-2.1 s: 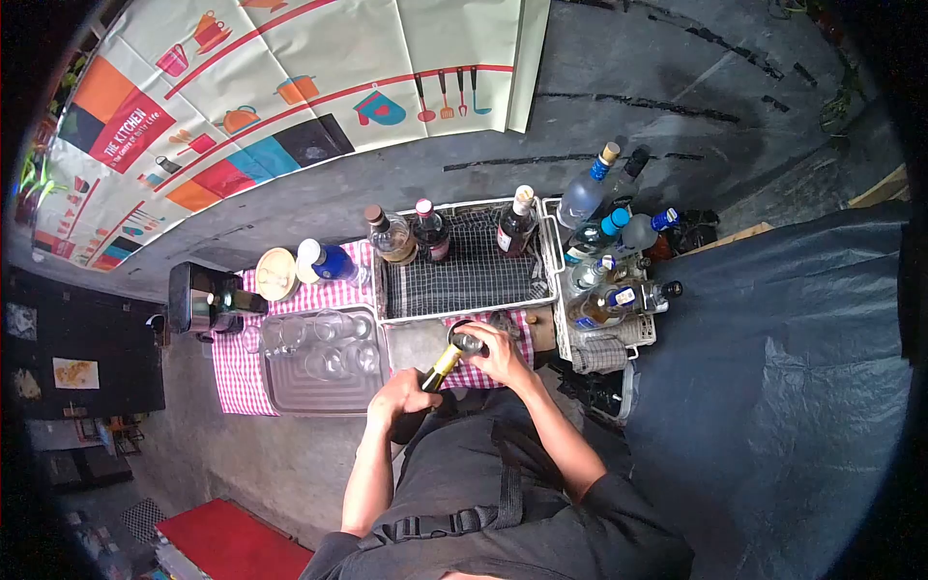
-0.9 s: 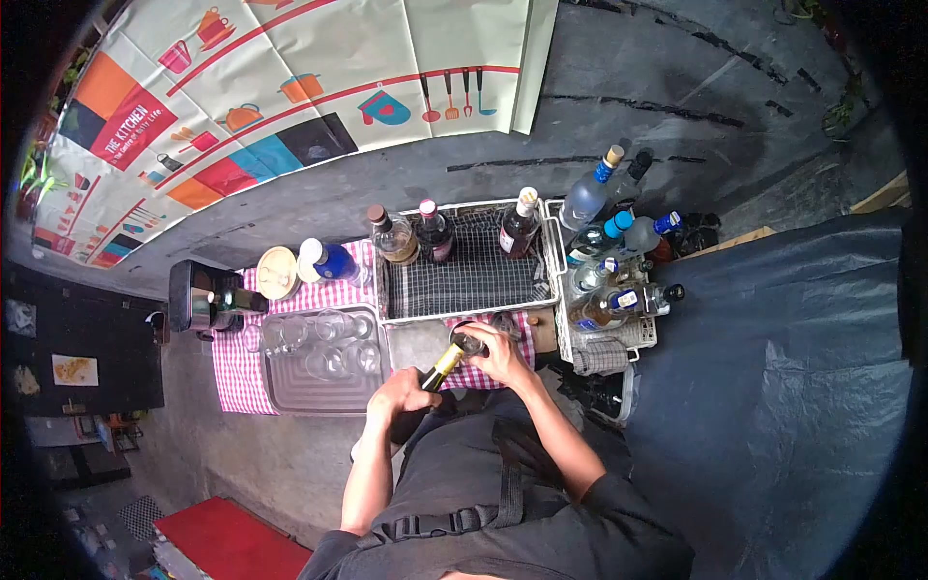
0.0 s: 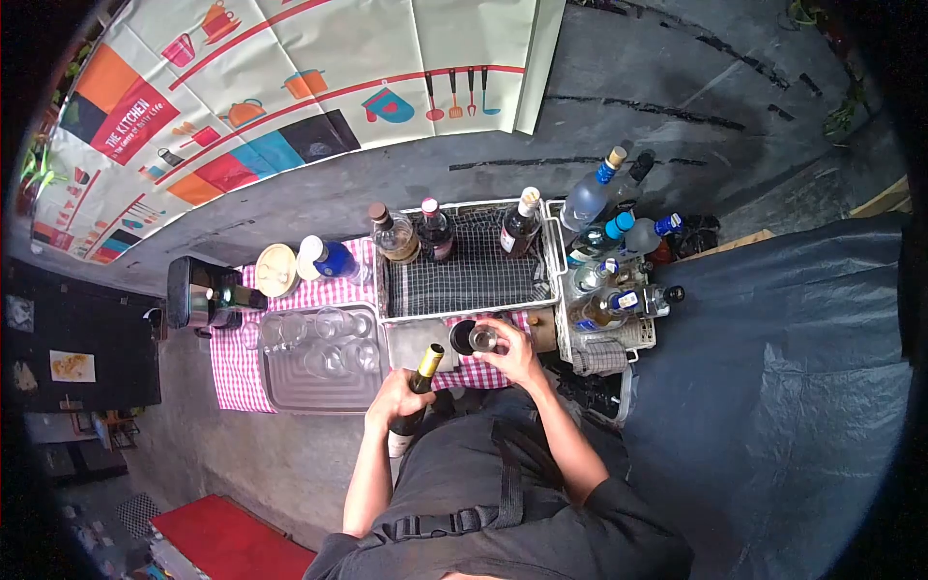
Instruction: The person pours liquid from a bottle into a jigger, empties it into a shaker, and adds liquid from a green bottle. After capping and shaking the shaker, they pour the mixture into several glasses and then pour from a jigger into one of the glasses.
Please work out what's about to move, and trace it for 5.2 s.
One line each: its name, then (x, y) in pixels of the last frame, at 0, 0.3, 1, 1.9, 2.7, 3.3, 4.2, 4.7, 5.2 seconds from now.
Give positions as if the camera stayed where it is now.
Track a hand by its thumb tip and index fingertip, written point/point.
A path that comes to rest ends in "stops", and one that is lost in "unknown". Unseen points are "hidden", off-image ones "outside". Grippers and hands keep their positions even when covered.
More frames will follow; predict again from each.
right hand: (476, 356)/(478, 322) (479, 355)/(479, 323) (477, 356)/(472, 323) (472, 355)/(460, 330) (470, 357)/(459, 330) (470, 356)/(459, 331) (468, 358)/(468, 324) (475, 356)/(468, 322) (473, 347)/(471, 307)

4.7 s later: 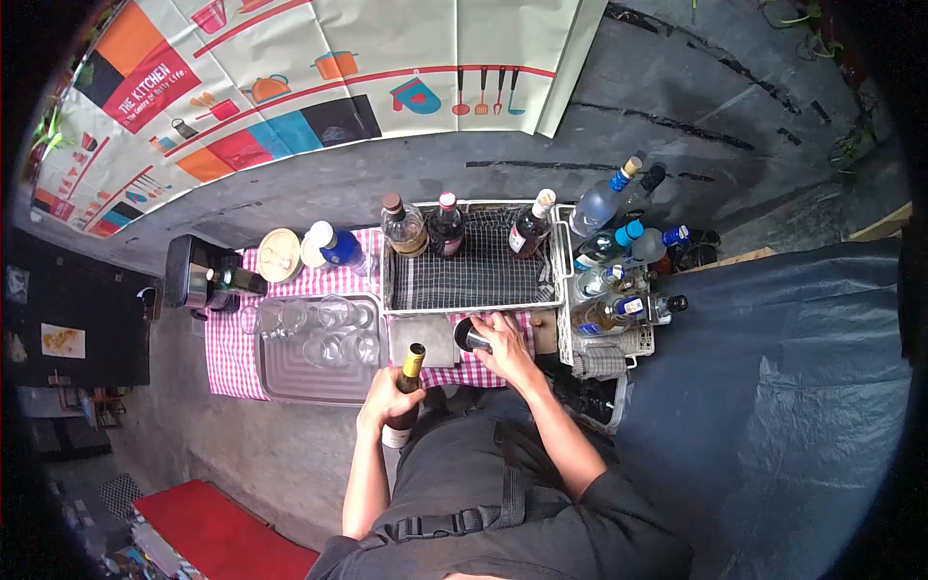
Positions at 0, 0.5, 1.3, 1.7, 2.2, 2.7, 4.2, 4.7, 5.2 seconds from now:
dark wine bottle with yellow neck: (405, 391) (405, 393) (409, 398) (404, 397) (403, 401) (429, 411) (485, 463) (462, 429) (426, 398)
small clear jigger glass: (477, 341) (487, 331) (497, 281) stops
brown cork: (538, 322) (538, 322) hidden hidden hidden (459, 404) (508, 448) (489, 404) (465, 388)
left hand: (421, 394)/(409, 389) (421, 392)/(410, 387) (423, 392)/(416, 388) (418, 390)/(412, 386) (418, 397)/(413, 391) (443, 421)/(431, 409) (498, 474)/(496, 452) (489, 433)/(478, 404) (450, 416)/(458, 389)
right hand: (479, 353)/(474, 318) (479, 344)/(479, 304) (494, 294)/(498, 266) (538, 317)/(544, 302) (528, 326)/(535, 316) (469, 410)/(460, 390) (476, 481)/(477, 464) (448, 459)/(454, 414) (436, 427)/(432, 370)

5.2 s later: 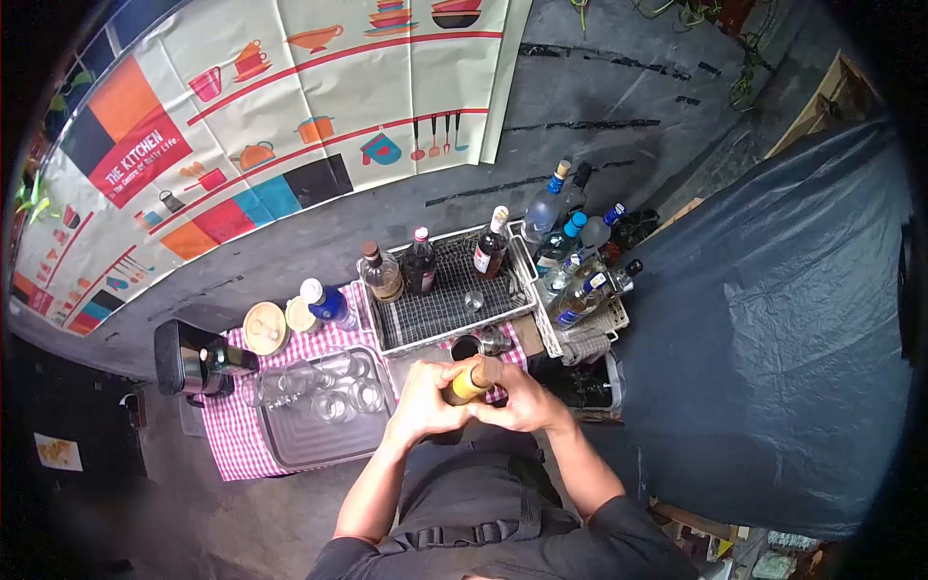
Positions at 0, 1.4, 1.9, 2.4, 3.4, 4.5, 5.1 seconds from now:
dark wine bottle with yellow neck: (454, 394) (458, 243) (455, 249) stops
brown cork: (486, 371) (469, 197) (461, 208) (462, 209) (465, 200) stops
left hand: (480, 403)/(480, 378) (469, 238)/(450, 210) (435, 248)/(425, 226) (421, 248)/(418, 240) (423, 260)/(407, 228) (376, 486)/(382, 492) (273, 472)/(276, 474)
right hand: (471, 415)/(455, 364) (463, 221)/(457, 206) (455, 232)/(451, 218) (456, 231)/(451, 217) (469, 237)/(477, 212) (379, 484)/(385, 474) (287, 471)/(289, 460)

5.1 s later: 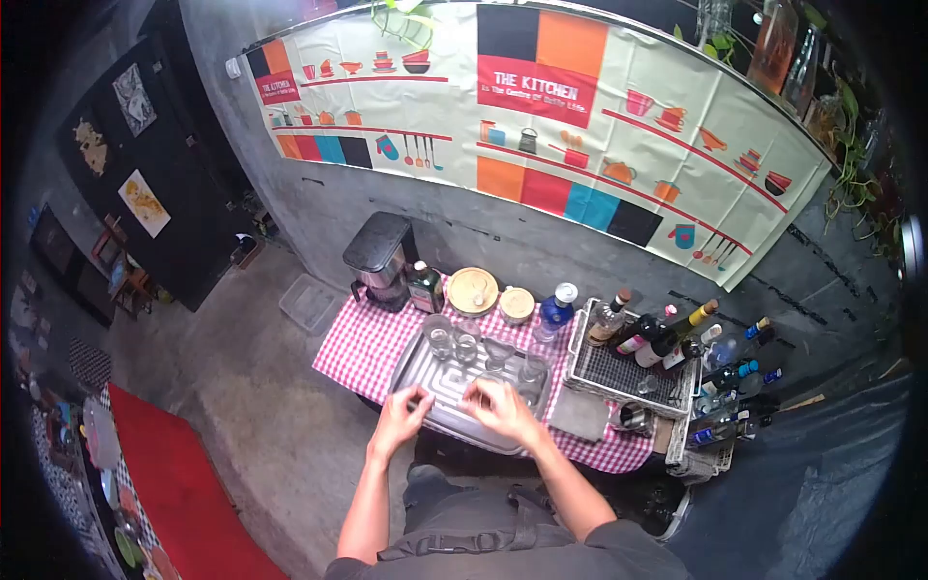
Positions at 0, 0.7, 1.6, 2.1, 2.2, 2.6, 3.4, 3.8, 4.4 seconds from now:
square green glass bottle: (425, 287) (426, 289) (399, 311) (507, 468) (527, 477) (570, 501) (609, 454) (641, 446) (657, 437)
small metallic screw cap: (419, 267) (429, 275) (412, 299) (523, 451) (543, 457) (623, 496) (681, 448) (705, 423) (746, 397)
left hand: (432, 397)/(428, 400) (403, 316)/(402, 314) (355, 342)/(411, 303) (480, 508)/(525, 472) (500, 519)/(538, 476) (564, 534)/(581, 476) (606, 485)/(625, 428) (649, 477)/(655, 420) (664, 468)/(667, 409)
right hand: (462, 405)/(470, 397) (425, 300)/(436, 271) (396, 323)/(407, 268) (518, 495)/(544, 438) (544, 497)/(576, 449) (613, 497)/(632, 494) (666, 442)/(673, 424) (713, 436)/(714, 412) (756, 403)/(755, 388)

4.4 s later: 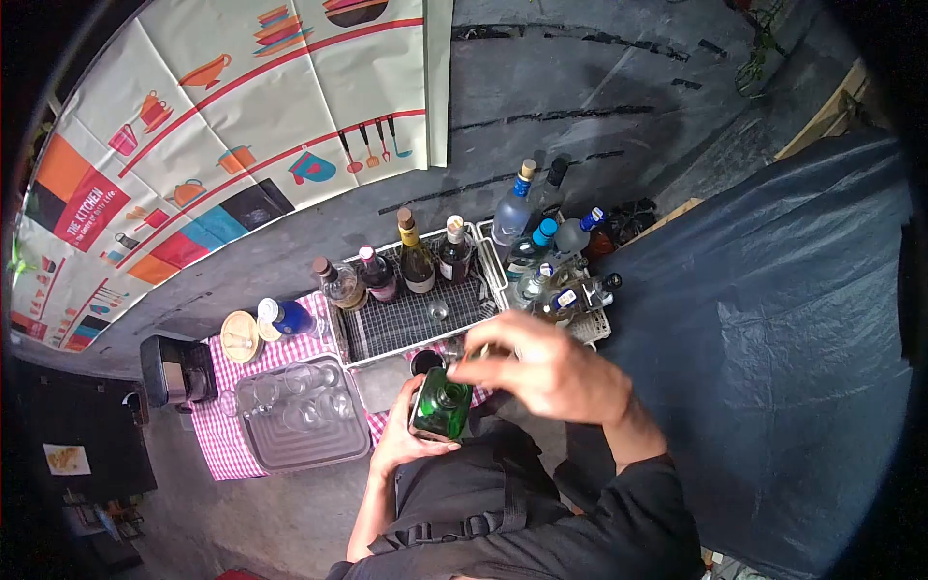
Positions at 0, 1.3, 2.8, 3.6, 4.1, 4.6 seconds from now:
small clear jigger glass: (438, 310) (438, 310) (421, 374) stops
square green glass bottle: (439, 407) (377, 419) (391, 423) (390, 427) stops
left hand: (457, 451)/(426, 376) (410, 451)/(369, 404) (407, 453)/(379, 422) unknown
right hand: (490, 381)/(465, 369) (447, 324)/(449, 297) (424, 390)/(410, 366) stops

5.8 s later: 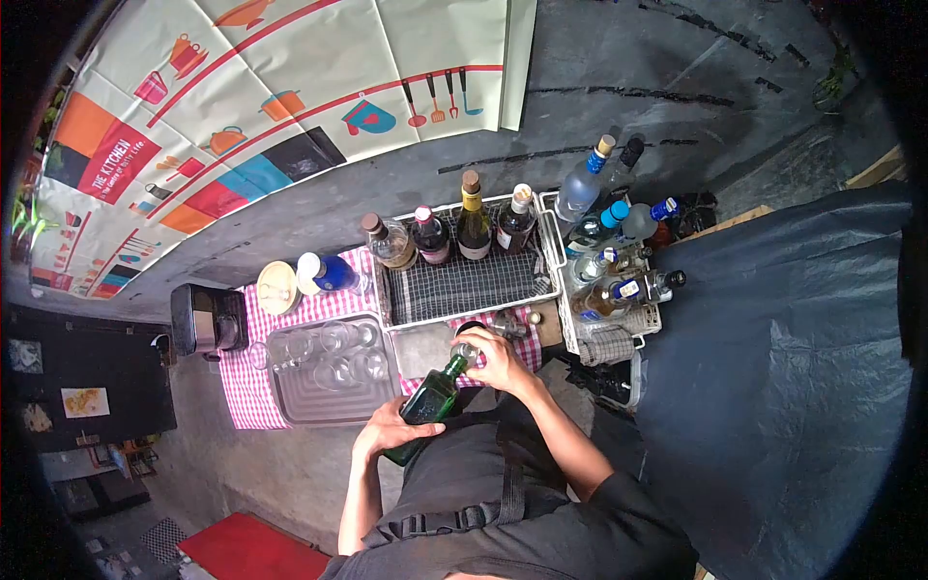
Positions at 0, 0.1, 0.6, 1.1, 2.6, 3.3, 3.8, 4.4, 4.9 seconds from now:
small clear jigger glass: (467, 354) (467, 354) (467, 354) (467, 353) (469, 356) (488, 339) (477, 343) (470, 346) (470, 350)
left hand: (439, 431)/(417, 410) (439, 431)/(416, 409) (437, 431)/(416, 411) (440, 433)/(417, 409) (441, 435)/(417, 406) (424, 449)/(419, 394) (426, 443)/(420, 394) (436, 427)/(423, 398) (437, 427)/(421, 403)
right hand: (469, 369)/(455, 342) (470, 369)/(455, 342) (469, 368)/(456, 343) (469, 369)/(456, 343) (468, 372)/(457, 344) (486, 354)/(483, 322) (481, 354)/(469, 326) (472, 362)/(462, 332) (475, 364)/(461, 336)

